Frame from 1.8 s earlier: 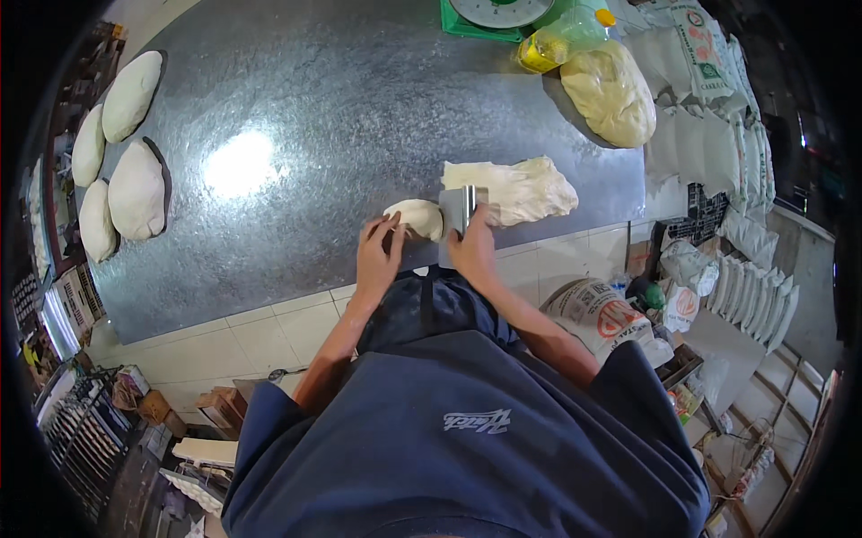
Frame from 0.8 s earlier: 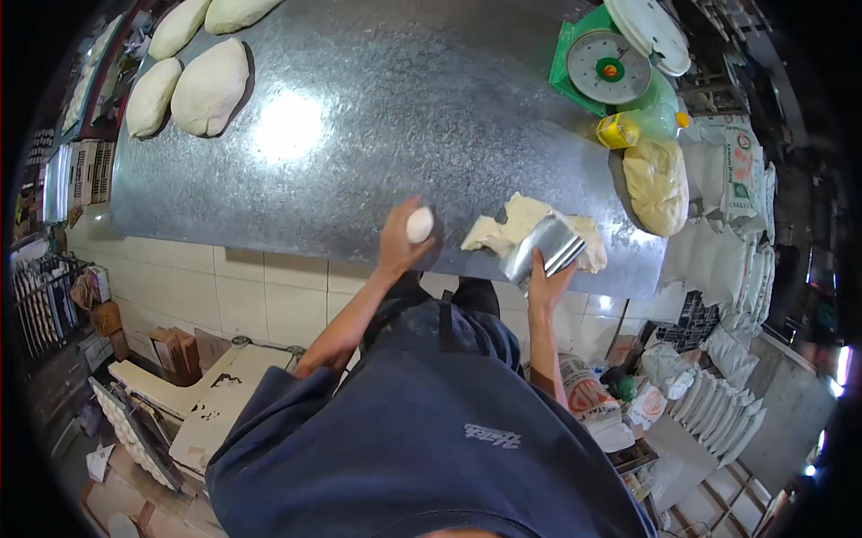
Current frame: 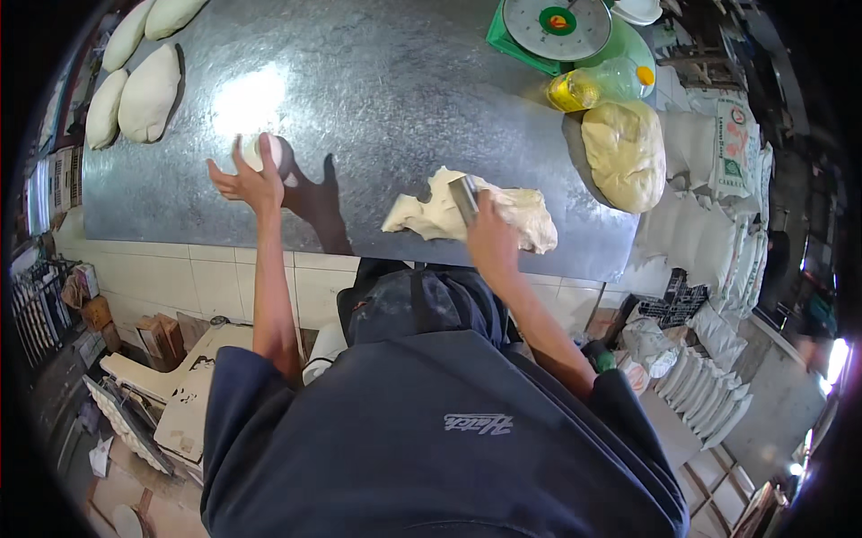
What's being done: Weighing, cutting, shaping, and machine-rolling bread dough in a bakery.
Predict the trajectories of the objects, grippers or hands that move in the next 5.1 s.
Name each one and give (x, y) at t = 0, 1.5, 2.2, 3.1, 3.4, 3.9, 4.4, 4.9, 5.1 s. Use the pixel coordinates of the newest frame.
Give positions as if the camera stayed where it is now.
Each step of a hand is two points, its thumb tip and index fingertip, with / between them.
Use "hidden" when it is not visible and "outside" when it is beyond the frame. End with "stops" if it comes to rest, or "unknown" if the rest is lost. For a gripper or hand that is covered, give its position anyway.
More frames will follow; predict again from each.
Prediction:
metal dough scraper: (465, 200) (461, 175) (490, 152) (446, 213) (457, 186) (440, 179) (528, 148) (442, 155) (423, 170)
long dough slab: (471, 215) (471, 215) (487, 208) (521, 207) (521, 207) (521, 207) (514, 205) (519, 197) (519, 197)
small dough piece: hidden (426, 183) (393, 81) stops
small dough piece: hidden hidden hidden (400, 169) (394, 184) (324, 128) (285, 75) stops
small dough piece: hidden hidden hidden hidden hidden hidden hidden (407, 167) (317, 181)
left hand: (269, 143)/(231, 149) (419, 195)/(405, 180) (460, 198)/(463, 178) (387, 167)/(384, 153) (393, 203)/(366, 187) (335, 137)/(294, 118) (506, 155)/(516, 136) (416, 179)/(396, 170) (314, 172)/(282, 169)
right hand: (475, 224)/(484, 204) (442, 197)/(464, 191) (478, 187)/(493, 171) (443, 234)/(469, 214) (466, 210)/(489, 186) (436, 188)/(465, 171) (511, 159)/(533, 156) (434, 178)/(457, 169) (414, 182)/(441, 166)

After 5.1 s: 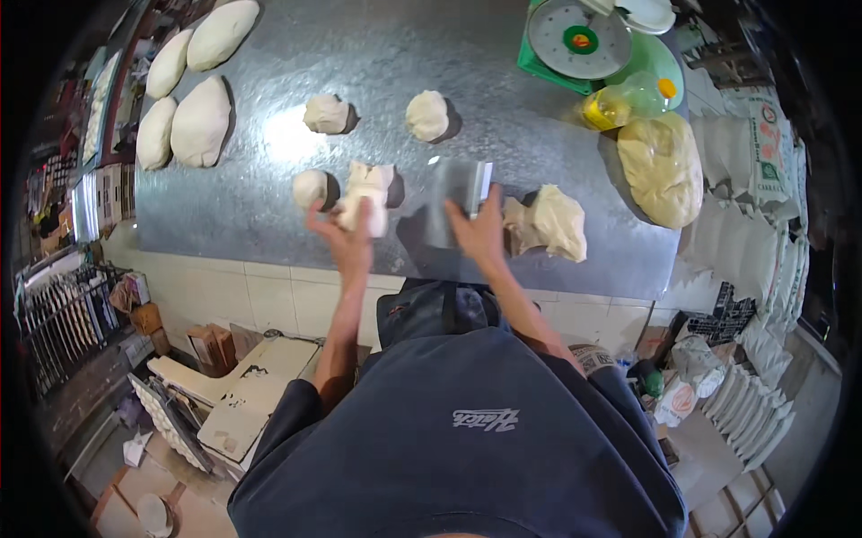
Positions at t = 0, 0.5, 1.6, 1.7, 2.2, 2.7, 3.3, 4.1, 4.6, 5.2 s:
metal dough scraper: (459, 196) (528, 221) (552, 216) (546, 203) (527, 226) (591, 227) (585, 207) (600, 212) (572, 208) (590, 220)
long dough slab: (548, 223) (548, 223) (548, 223) (548, 223) (548, 223) (548, 223) (567, 210) (557, 215) (503, 244) (502, 169)
small dough piece: (361, 211) (487, 219) (474, 108) stops
small dough piece: hidden hidden hidden hidden (491, 241) (436, 174) (421, 181) stops
small dough piece: hidden hidden hidden hidden hidden hidden (512, 212) (525, 115) stops
left hand: (357, 204)/(328, 201) (486, 232)/(475, 207) (507, 129)/(489, 108) (516, 168)/(508, 147) (482, 255)/(480, 235) (478, 183)/(459, 154) (505, 210)/(504, 195) (537, 182)/(525, 154) (484, 253)/(477, 231) (514, 187)/(493, 164)
right hand: (452, 208)/(476, 191) (527, 242)/(545, 225) (560, 238)/(570, 222) (547, 226)/(558, 211) (530, 251)/(540, 232) (582, 231)/(602, 227) (578, 211)/(596, 207) (587, 221)/(604, 210) (568, 216)/(583, 210) (591, 215)/(606, 209)

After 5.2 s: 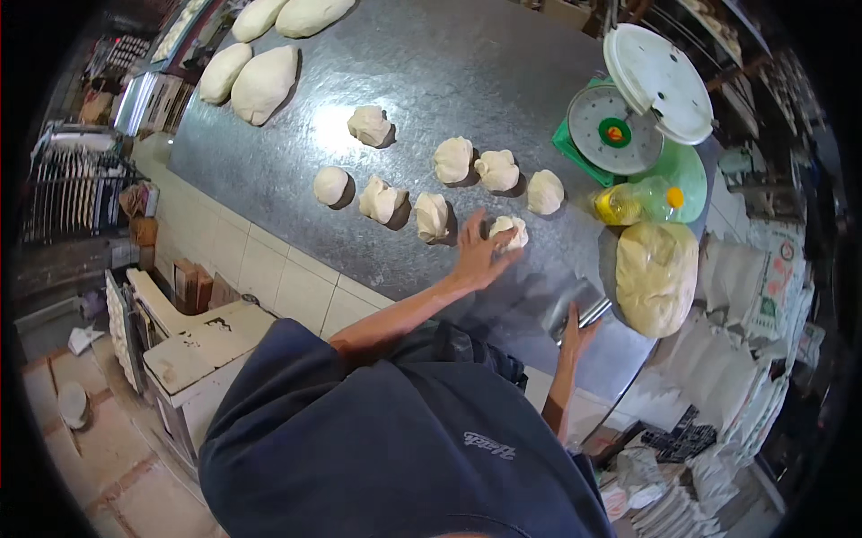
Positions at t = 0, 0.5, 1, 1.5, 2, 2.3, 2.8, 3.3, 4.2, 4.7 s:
long dough slab: (508, 233) (510, 235) (510, 235) (510, 235) (510, 235) (502, 240) (500, 254) (504, 259) (504, 259) hidden
small smooth dough ball: (331, 186) (331, 186) (331, 186) (331, 186) (331, 186) (331, 186) (331, 186) (331, 186) (371, 176) (363, 176)
small dough piece: (369, 125) (388, 128) (477, 289) (468, 281) (477, 287) (472, 284) (410, 128) stops
small dough piece: (497, 169) (497, 169) (497, 169) (497, 169) (497, 169) (497, 169) (497, 169) (496, 168) (524, 190) hidden
small dough piece: (431, 217) (431, 217) (431, 217) (431, 217) (431, 217) (431, 217) (431, 217) (416, 251) (469, 223) hidden
left hand: (514, 253)/(503, 226) (408, 137)/(390, 120) (474, 325)/(488, 283) (494, 288)/(498, 278) (492, 289)/(489, 274) (477, 301)/(475, 277) (441, 189)/(426, 165) (432, 265)/(418, 249) (386, 182)/(379, 169) (245, 224)/(246, 219)
right hand: (576, 305)/(593, 305) (559, 255)/(565, 253) (479, 309)/(484, 298) (504, 279)/(508, 278) (475, 303)/(475, 323) (484, 241)/(501, 235) (493, 251)/(520, 237) (486, 171)/(498, 158) (461, 223)/(492, 211) (380, 143)/(399, 131)

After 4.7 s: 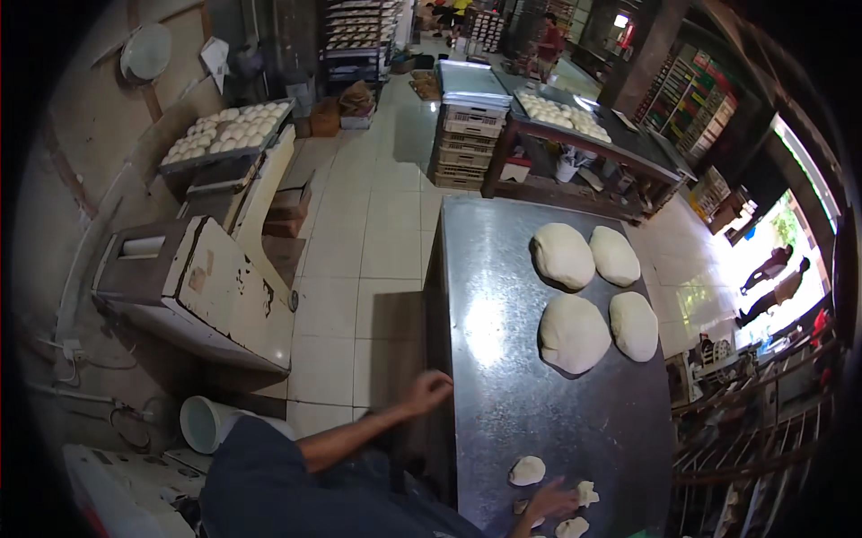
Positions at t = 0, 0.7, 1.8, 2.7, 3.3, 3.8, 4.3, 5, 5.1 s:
black adjustment knob: hidden (101, 307) (101, 307) (105, 315) (110, 323) (118, 327) (118, 327) (109, 326) (108, 324)
left hand: (448, 391)/(452, 386) (190, 275)/(185, 270) (95, 347)/(94, 364) (101, 319)/(110, 318) (100, 319)/(109, 320) (113, 385)/(108, 380) (147, 433)/(143, 432) (99, 321)/(105, 318) (98, 315)/(105, 314)
right hand: (562, 478)/(575, 485) (262, 248)/(272, 248) (214, 250)/(213, 246) (213, 232)/(211, 227) (210, 229)/(210, 227) (228, 210)/(227, 201) (216, 222)/(219, 211) (215, 226)/(217, 218) (215, 228)/(215, 220)

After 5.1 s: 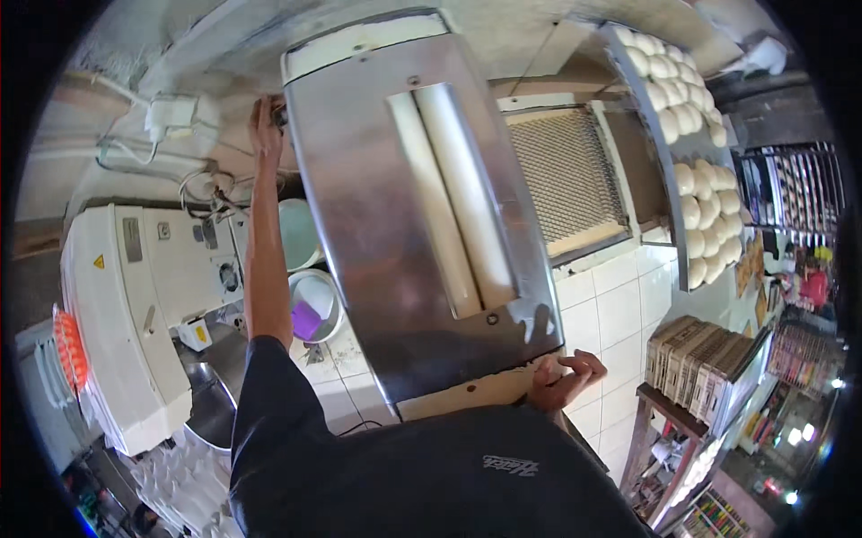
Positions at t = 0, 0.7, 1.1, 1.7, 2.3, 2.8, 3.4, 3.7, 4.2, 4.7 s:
black adjustment knob: (276, 114) (266, 120) (267, 120) (260, 121) (258, 119) (258, 117) (285, 117) stops
metal tray of dough balls: (684, 151) (684, 151) (684, 151) (684, 151) (684, 151) (684, 151) (684, 151) (684, 151) (684, 151) (684, 173)
left hand: (265, 97)/(281, 100) (261, 99)/(275, 110) (269, 95)/(280, 113) (253, 96)/(270, 109) (259, 93)/(275, 100) (247, 107)/(255, 102) (320, 205)/(293, 186) (315, 199)/(293, 180) (346, 202)/(330, 169) (625, 139)/(610, 132)
right hand: (548, 361)/(559, 362) (539, 363)/(550, 366) (535, 361)/(549, 364) (532, 363)/(543, 365) (524, 352)/(539, 355) (536, 341)/(545, 338) (569, 225)/(580, 216) (564, 226)/(577, 218) (715, 263)/(719, 263) (728, 266)/(714, 256)

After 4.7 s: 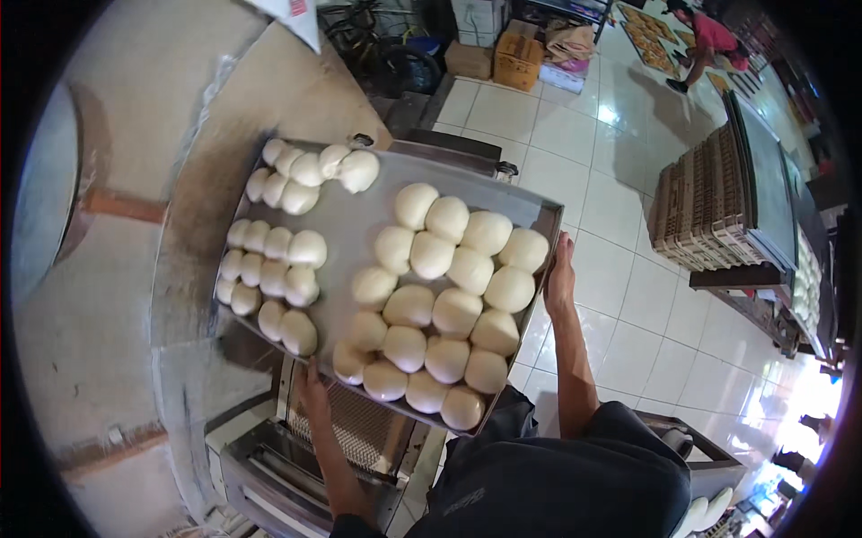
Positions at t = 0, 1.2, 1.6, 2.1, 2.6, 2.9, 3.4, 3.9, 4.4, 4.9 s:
metal tray of dough balls: (384, 276) (358, 265) stops
round proofed dough ball: hidden hidden hidden (322, 503) (344, 484) (333, 503) (297, 531) (316, 529) stops
round proofed dough ball: hidden hidden hidden (363, 524) (377, 502) (361, 527) (329, 513) (315, 533) (330, 523) (334, 529)
left hand: (314, 360)/(313, 353) (343, 429)/(344, 417) (329, 483)/(327, 472) (328, 518)/(313, 485) (339, 498)/(343, 475) (330, 517)/(335, 487) outside/(289, 515) outside/(303, 512) outside/(298, 509) outside/(297, 514)
right hand: (568, 239)/(546, 240) (488, 222)/(502, 206) (381, 318)/(391, 307) outside/(319, 518) (372, 514)/(361, 505) outside/(332, 529) (332, 524)/(308, 489) (322, 531)/(293, 516) outside/(301, 535) outside

